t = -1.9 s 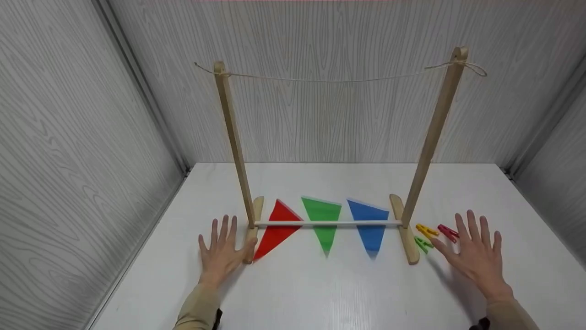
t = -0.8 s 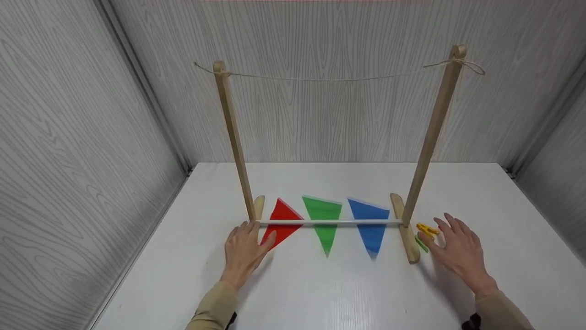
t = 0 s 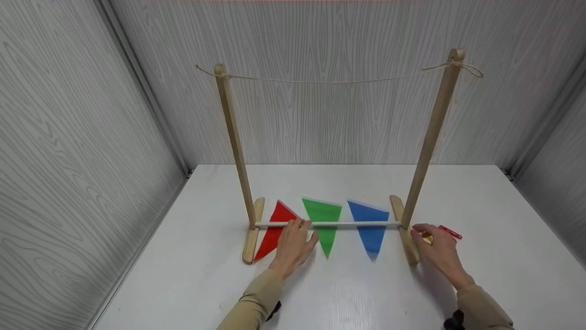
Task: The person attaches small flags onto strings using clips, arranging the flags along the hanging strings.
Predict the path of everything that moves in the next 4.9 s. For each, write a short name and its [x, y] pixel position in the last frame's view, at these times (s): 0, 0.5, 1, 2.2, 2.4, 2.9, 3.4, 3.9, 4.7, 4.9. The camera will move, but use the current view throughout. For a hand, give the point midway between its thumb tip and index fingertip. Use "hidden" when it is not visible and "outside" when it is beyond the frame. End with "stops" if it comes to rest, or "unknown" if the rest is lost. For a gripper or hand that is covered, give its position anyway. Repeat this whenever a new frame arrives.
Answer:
blue triangular flag: [370, 224] [370, 224] [370, 224] [368, 237] [367, 239] [367, 242] [367, 249] [366, 252] [369, 254] [377, 258]
left hand: [311, 224] [351, 232] [363, 245] [360, 254] [359, 256] [357, 258] [357, 257] [356, 254] [358, 248] [360, 244]
right hand: [408, 225] [395, 226] [386, 230] [381, 233] stops

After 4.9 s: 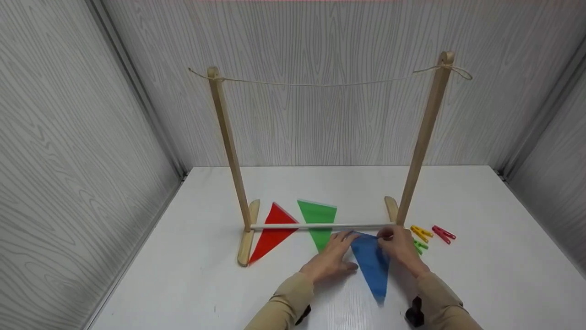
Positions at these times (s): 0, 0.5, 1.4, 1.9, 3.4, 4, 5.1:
left hand: [355, 245] [346, 232] [343, 236] stops
right hand: [374, 232] [372, 228] [366, 227] [384, 220] [445, 231] [445, 233] [444, 221]

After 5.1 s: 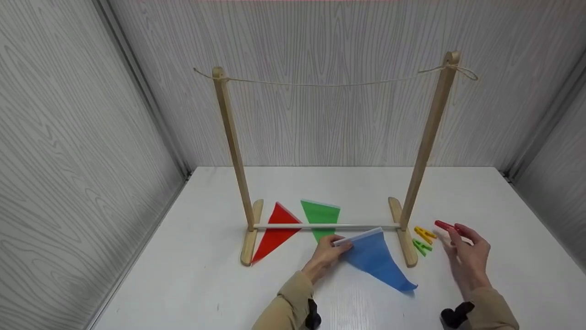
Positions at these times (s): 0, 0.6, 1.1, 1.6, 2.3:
blue triangular flag: [374, 257] [370, 246] [364, 231] [369, 217] [377, 188]
red clothespin: [447, 227] [445, 208] [444, 190] [448, 168] [458, 124]
left hand: [346, 239] [346, 224] [340, 206] [345, 189] [351, 162]
right hand: [449, 222] [450, 200] [453, 181] [455, 159] [464, 113]

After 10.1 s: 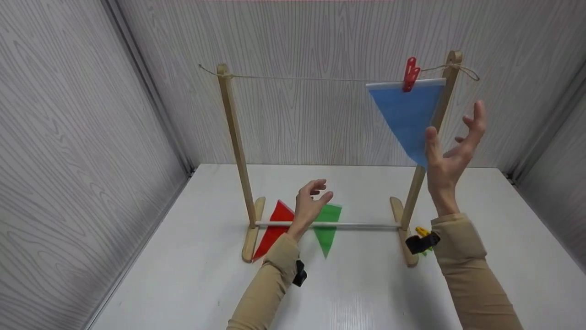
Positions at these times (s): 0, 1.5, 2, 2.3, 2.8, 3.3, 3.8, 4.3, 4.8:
green triangular flag: [325, 221] [325, 221] [327, 227] [327, 228] [335, 242] [334, 245] [337, 250] [340, 254] [343, 254]
left hand: [325, 183] [319, 236] [320, 238] [318, 235] [320, 238] [318, 237] [317, 237] [313, 230] [314, 236]
right hand: [449, 115] [349, 226] [346, 228] [344, 230] [344, 232] [340, 237] [340, 238] [343, 239] [346, 238]

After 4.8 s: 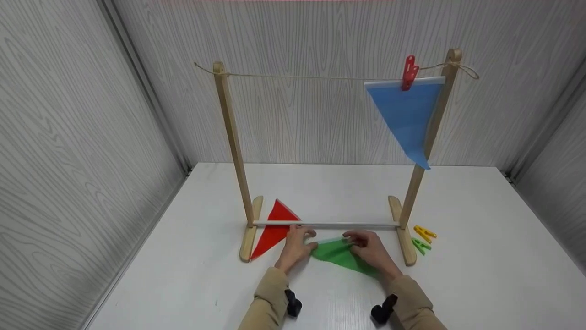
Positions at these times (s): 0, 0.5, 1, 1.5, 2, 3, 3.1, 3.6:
green triangular flag: [342, 254] [342, 253] [338, 248] [338, 245] [336, 244] stops
left hand: [312, 235] [314, 239] [314, 233] [310, 226] [310, 224] [304, 222] stops
right hand: [344, 237] [345, 235] [346, 228] [349, 216] [339, 213] [410, 216] [419, 217] [425, 227]

